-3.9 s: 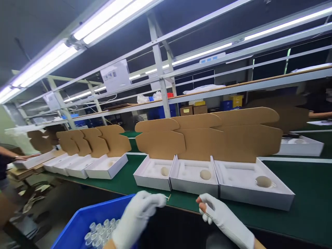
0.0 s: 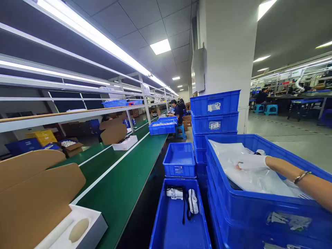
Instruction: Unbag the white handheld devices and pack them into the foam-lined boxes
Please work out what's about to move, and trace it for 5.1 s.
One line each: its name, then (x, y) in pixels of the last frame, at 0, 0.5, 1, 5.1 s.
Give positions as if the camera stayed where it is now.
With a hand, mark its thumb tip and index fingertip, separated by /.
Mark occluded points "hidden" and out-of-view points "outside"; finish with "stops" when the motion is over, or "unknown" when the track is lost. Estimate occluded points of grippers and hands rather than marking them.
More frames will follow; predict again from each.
clear plastic bag: hidden (197, 228) outside outside
white handheld vacuum body: (193, 201) hidden hidden outside

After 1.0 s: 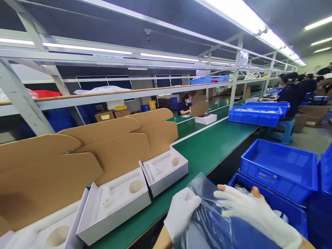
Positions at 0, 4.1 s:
clear plastic bag: (210, 221) (214, 247)
left hand: (200, 199)/(192, 203) (177, 196)/(190, 207)

